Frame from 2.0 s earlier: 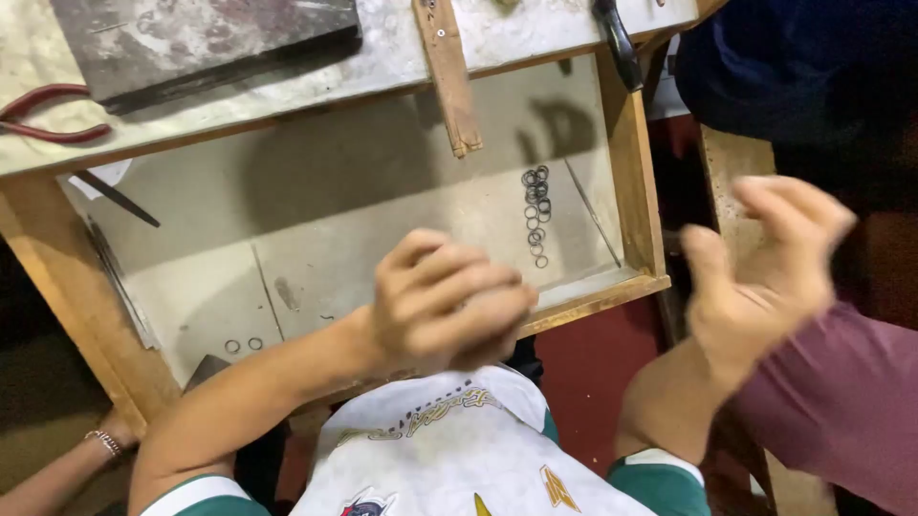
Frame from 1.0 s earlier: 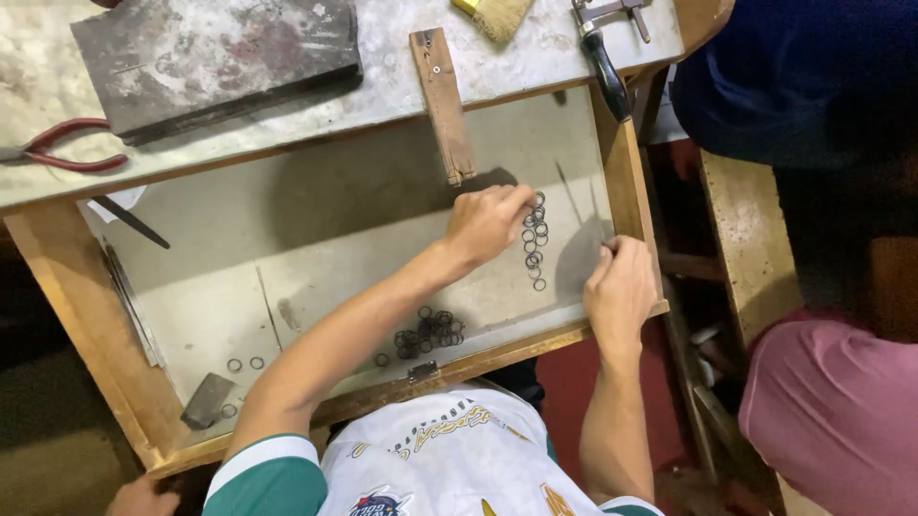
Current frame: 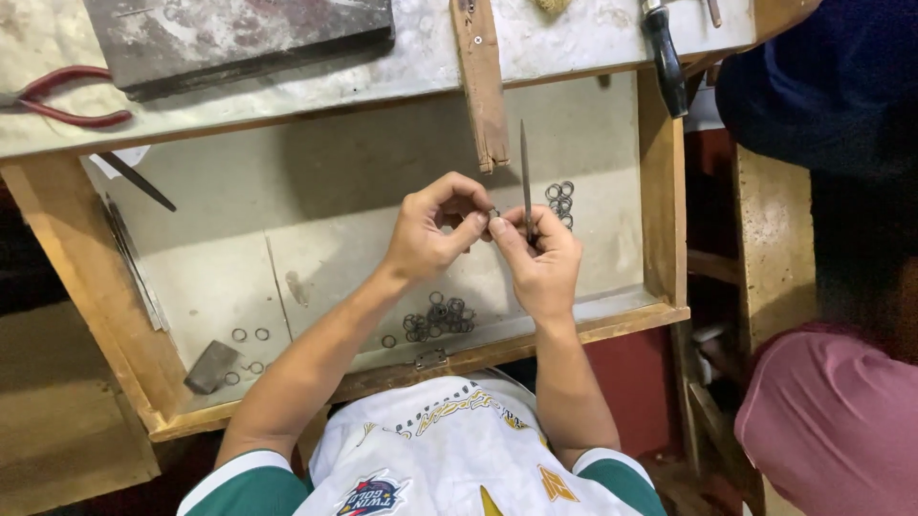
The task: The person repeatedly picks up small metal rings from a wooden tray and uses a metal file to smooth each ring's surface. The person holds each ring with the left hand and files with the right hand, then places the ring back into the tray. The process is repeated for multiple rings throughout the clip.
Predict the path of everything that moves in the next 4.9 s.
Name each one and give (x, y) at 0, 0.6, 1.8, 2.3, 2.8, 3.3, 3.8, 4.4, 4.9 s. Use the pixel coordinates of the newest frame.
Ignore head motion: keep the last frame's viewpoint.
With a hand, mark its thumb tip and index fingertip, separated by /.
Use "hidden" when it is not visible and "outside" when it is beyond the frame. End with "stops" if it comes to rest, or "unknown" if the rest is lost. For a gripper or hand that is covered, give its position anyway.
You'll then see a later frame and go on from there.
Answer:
slim metal needle file: (526, 192) (513, 182) (519, 216) (494, 170) (541, 221) (524, 222) (491, 171) (505, 197) (544, 221)
small dark metal ring: (492, 214) (480, 206) (484, 181) stops
left hand: (485, 215)/(490, 205) (477, 208)/(477, 198) (480, 187)/(469, 181) stops
right hand: (494, 218)/(498, 220) (486, 211)/(489, 210) (527, 233)/(523, 215) (514, 205)/(501, 186) (551, 245)/(545, 227) (535, 246)/(530, 229) (512, 205)/(500, 189) (525, 222)/(511, 207) (558, 248)/(547, 232)

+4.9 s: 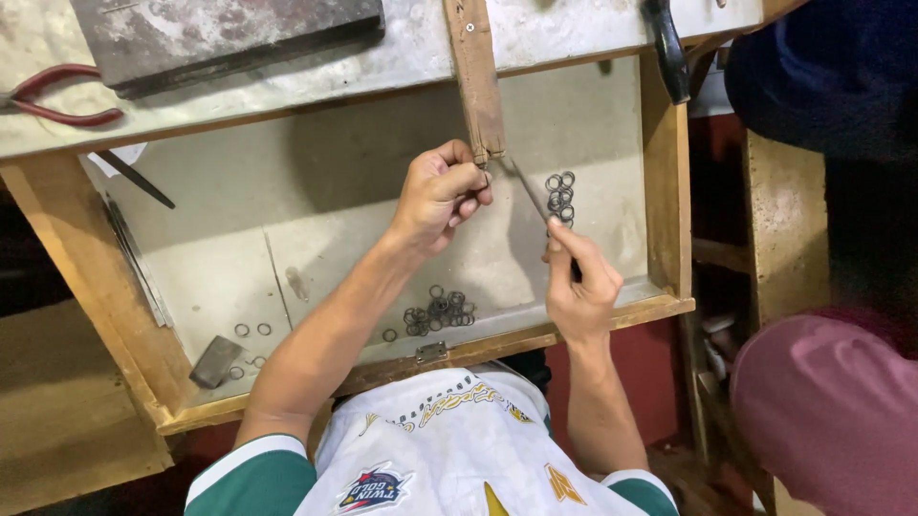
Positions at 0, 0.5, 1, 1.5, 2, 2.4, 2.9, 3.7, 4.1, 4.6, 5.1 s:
slim metal needle file: (544, 212) (499, 178) (503, 185) (507, 186) (538, 199) (558, 202) (523, 170) (541, 202) (543, 203) (534, 187) (534, 217)
small dark metal ring: (486, 178) (487, 178) (487, 179) (487, 175) (485, 175) (483, 178) (499, 212) (491, 212) (490, 215) (483, 181) (486, 176)
left hand: (484, 179)/(474, 174) (486, 179)/(474, 175) (484, 178)/(475, 175) (485, 177)/(472, 176) (486, 179)/(472, 175) (482, 179)/(475, 169) (495, 215)/(498, 194) (488, 212)/(480, 202) (486, 216)/(479, 205) (482, 182)/(475, 176) (486, 176)/(480, 174)
right hand: (559, 239)/(548, 223) (525, 212)/(509, 195) (526, 212)/(511, 195) (528, 208)/(514, 195) (560, 218)/(542, 206) (577, 224)/(568, 205) (511, 207)/(501, 206) (499, 222)/(506, 221) (499, 221)/(505, 224) (513, 205)/(513, 205) (549, 238)/(545, 214)

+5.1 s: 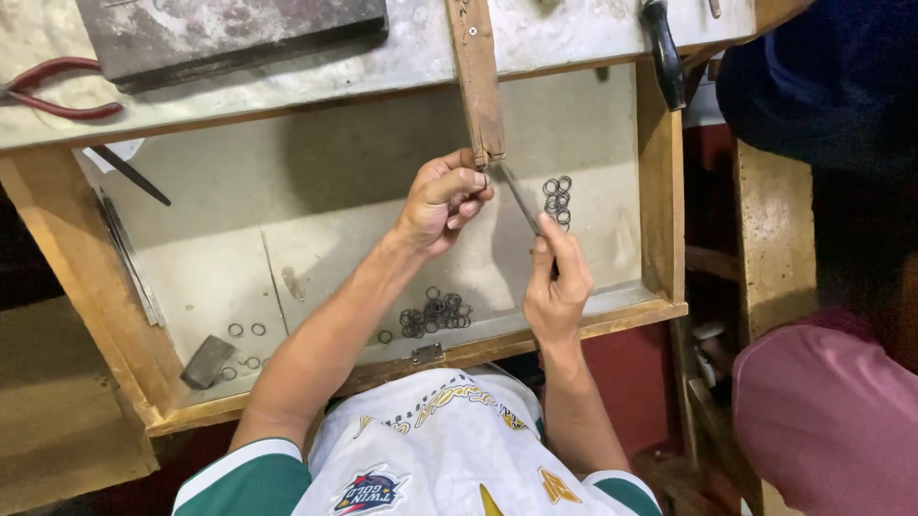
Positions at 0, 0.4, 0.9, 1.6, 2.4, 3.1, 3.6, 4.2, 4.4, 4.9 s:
slim metal needle file: (531, 219) (488, 158) (504, 191) (504, 187) (488, 168) (487, 166) (507, 185) (554, 217) (548, 230) (552, 243)
small dark metal ring: (483, 178) (484, 178) (484, 177) (485, 178) (487, 178) (487, 179) (484, 177) (500, 235) (507, 246) (508, 254)
left hand: (484, 178)/(478, 176) (483, 179)/(476, 178) (486, 177)/(479, 174) (487, 178)/(478, 173) (485, 176)/(477, 171) (486, 177)/(479, 174) (483, 176)/(478, 173) (495, 236)/(494, 210) (497, 253)/(493, 233) (493, 258)/(484, 245)
right hand: (545, 240)/(541, 216) (519, 195)/(503, 176) (526, 219)/(514, 203) (526, 213)/(511, 196) (521, 200)/(501, 184) (515, 197)/(500, 181) (530, 208)/(517, 193) (537, 242)/(536, 225) (519, 247)/(523, 237) (515, 252)/(521, 247)

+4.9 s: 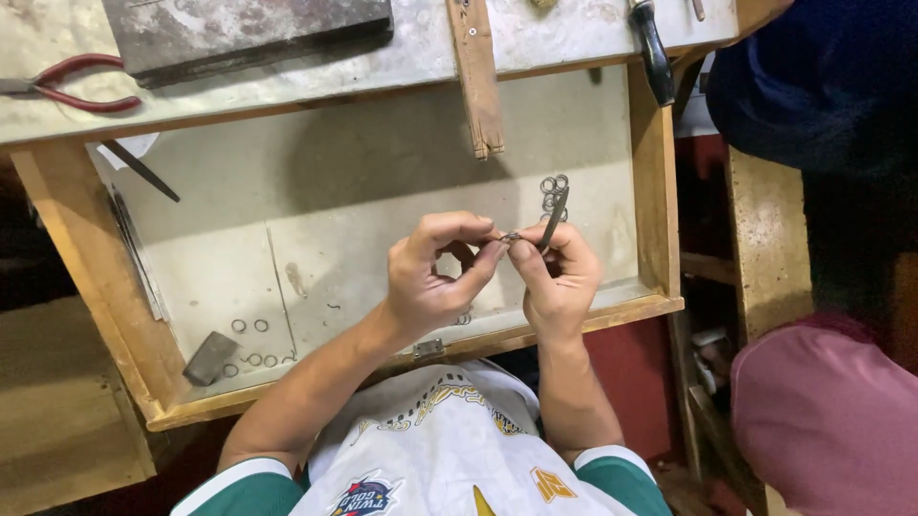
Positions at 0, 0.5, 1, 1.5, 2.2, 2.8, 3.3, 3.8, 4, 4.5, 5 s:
slim metal needle file: (551, 229) (536, 217) (570, 199) (578, 192) (546, 191) (540, 187) (532, 171) (517, 173) (526, 199) (516, 198) (499, 174)
small dark metal ring: hidden hidden hidden (566, 198) (502, 193) (490, 187) (485, 172) stops
left hand: (494, 241)/(486, 225) (498, 242)/(482, 221) (446, 302)/(460, 295) (477, 252)/(484, 247) (493, 191)/(494, 181) (487, 189)/(483, 179) (484, 173)/(477, 168) stops
right hand: (516, 238)/(522, 233) (516, 241)/(509, 240) (569, 212)/(568, 198) (566, 198)/(566, 192) (505, 201)/(511, 194) (490, 192)/(499, 189) (488, 182)/(494, 173) (500, 184)/(512, 160) (534, 214)/(532, 194) (530, 217)/(523, 203) (517, 199)/(508, 185)

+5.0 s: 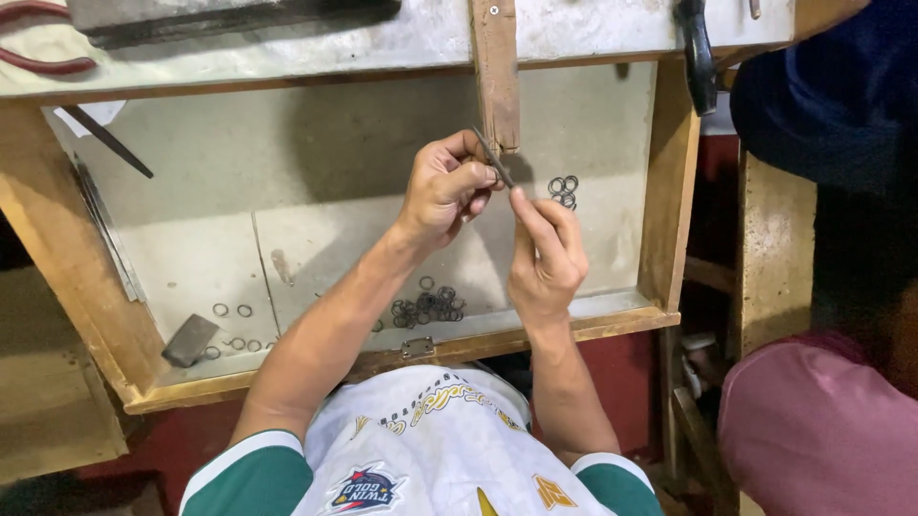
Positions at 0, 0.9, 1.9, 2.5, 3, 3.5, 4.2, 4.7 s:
slim metal needle file: (506, 179) (538, 207) (522, 192) (540, 193) (560, 201) (534, 193) (528, 217) (528, 181)
small dark metal ring: (495, 173) (495, 170) (497, 172) (496, 172) (494, 173) (508, 223) (498, 211) (494, 185)
left hand: (494, 173)/(490, 168) (493, 172)/(487, 170) (495, 172)/(488, 168) (496, 169)/(487, 164) (494, 172)/(489, 159) (508, 234)/(500, 203) (495, 208)/(501, 192) (490, 185)/(484, 174)
right hand: (524, 207)/(516, 193) (553, 226)/(544, 213) (540, 211)/(528, 198) (556, 204)/(544, 193) (571, 217)/(567, 204) (516, 220)/(504, 218) (502, 224)/(512, 221) (487, 196)/(493, 194)

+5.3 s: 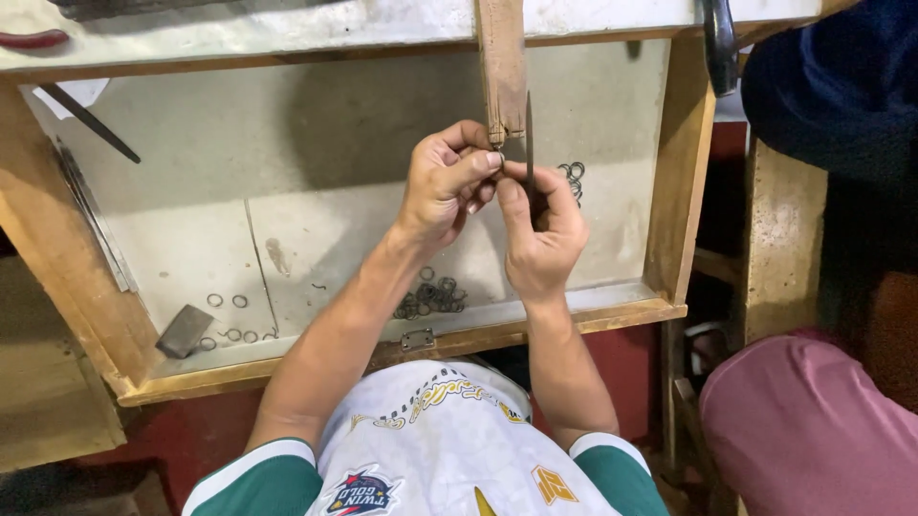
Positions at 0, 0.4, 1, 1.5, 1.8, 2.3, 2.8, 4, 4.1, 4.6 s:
slim metal needle file: (529, 161) (542, 200) (531, 192) (501, 133) (544, 195) (500, 144) (510, 152) (611, 195) (625, 198) (594, 172)
small dark metal ring: (499, 158) (499, 156) (498, 158) (501, 157) (498, 158) (499, 158) (503, 159) (487, 200) (459, 247) hidden
left hand: (497, 157)/(492, 150) (501, 157)/(489, 149) (501, 158)/(490, 150) (498, 156)/(487, 150) (500, 156)/(486, 152) (497, 157)/(486, 152) (502, 157)/(489, 149) (486, 198)/(489, 183) (456, 243)/(465, 239) (455, 271)/(465, 268)
right hand: (509, 178)/(512, 165) (553, 216)/(546, 204) (545, 213)/(535, 200) (520, 162)/(510, 151) (555, 210)/(549, 202) (518, 161)/(508, 153) (526, 165)/(519, 156) (612, 206)/(621, 188) (615, 202)/(625, 189) (590, 177)/(592, 172)

